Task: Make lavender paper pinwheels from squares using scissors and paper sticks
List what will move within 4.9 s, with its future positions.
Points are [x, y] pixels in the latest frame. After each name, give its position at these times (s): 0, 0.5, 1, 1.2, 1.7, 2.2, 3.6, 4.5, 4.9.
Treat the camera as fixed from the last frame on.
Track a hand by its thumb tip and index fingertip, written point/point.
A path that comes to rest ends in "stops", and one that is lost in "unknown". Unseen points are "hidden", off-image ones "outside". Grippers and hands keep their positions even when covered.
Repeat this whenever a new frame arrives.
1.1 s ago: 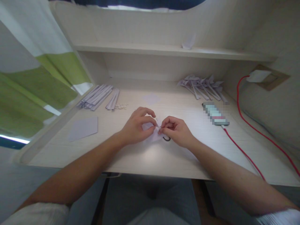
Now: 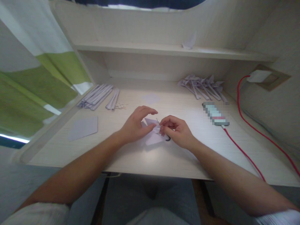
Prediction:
lavender paper pinwheel head: [155, 131] [155, 126] [157, 125] [157, 125] [156, 126] [156, 128] [155, 132] stops
left hand: [154, 124]/[158, 115] [149, 118]/[150, 119] [153, 120]/[154, 121] [154, 122]/[158, 122] [152, 120]/[160, 117] [154, 122]/[153, 123] [154, 127]/[157, 130] stops
right hand: [162, 129]/[161, 126] [164, 123]/[163, 119] [165, 123]/[163, 119] [164, 123]/[163, 120] [164, 122]/[163, 120] [164, 123]/[163, 120] [163, 130]/[159, 129] [162, 131]/[160, 130] [162, 126]/[160, 125]

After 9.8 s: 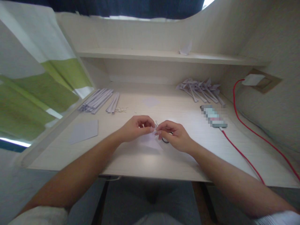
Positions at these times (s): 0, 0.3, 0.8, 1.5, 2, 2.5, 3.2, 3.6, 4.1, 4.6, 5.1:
lavender paper pinwheel head: [154, 134] [153, 136] [153, 137] [156, 126] [155, 127] [155, 129] stops
left hand: [154, 129]/[154, 129] [154, 130]/[154, 132] [155, 131]/[155, 132] [155, 129]/[148, 127] [149, 125]/[152, 126] [152, 126]/[155, 127] [153, 125]/[155, 127] [153, 125]/[155, 127] stops
right hand: [159, 133]/[157, 132] [160, 134]/[157, 133] [159, 138]/[155, 135] [162, 125]/[162, 123] [161, 128]/[161, 125] [160, 131]/[159, 129] stops

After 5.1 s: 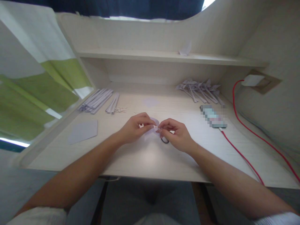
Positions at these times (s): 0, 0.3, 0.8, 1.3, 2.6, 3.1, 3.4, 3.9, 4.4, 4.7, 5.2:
lavender paper pinwheel head: [155, 129] [155, 129] [154, 131] [155, 132] [155, 131] [156, 131] [157, 128] [157, 125] [160, 120] [159, 122] [158, 121]
left hand: [153, 126]/[156, 126] [153, 127]/[157, 127] [153, 127]/[159, 127] [153, 127]/[159, 128] [154, 129]/[154, 129] [155, 129]/[155, 129] [155, 130]/[156, 130] [156, 132]/[157, 132] [148, 116]/[149, 115] [152, 119]/[155, 120] [153, 124]/[152, 119]
right hand: [160, 131]/[159, 129] [160, 131]/[159, 130] [160, 131]/[159, 130] [160, 131]/[159, 131] [160, 132]/[158, 131] [159, 133]/[158, 130] [158, 133]/[158, 131] [159, 133]/[159, 132] [165, 121]/[168, 121] [164, 122]/[167, 121] [163, 123]/[165, 122]

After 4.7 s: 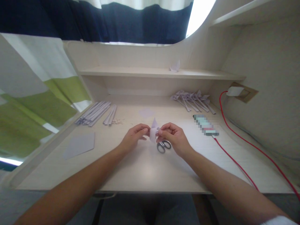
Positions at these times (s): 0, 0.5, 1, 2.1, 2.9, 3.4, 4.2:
left hand: [148, 130]/[151, 130] [149, 134]/[148, 130] [152, 137]/[151, 130] [150, 132]/[151, 130] stops
right hand: [159, 132]/[162, 131] [158, 133]/[161, 132] [158, 135]/[160, 133] [159, 136]/[160, 134] [160, 137]/[158, 135] [162, 138]/[158, 137] [161, 140]/[157, 140]

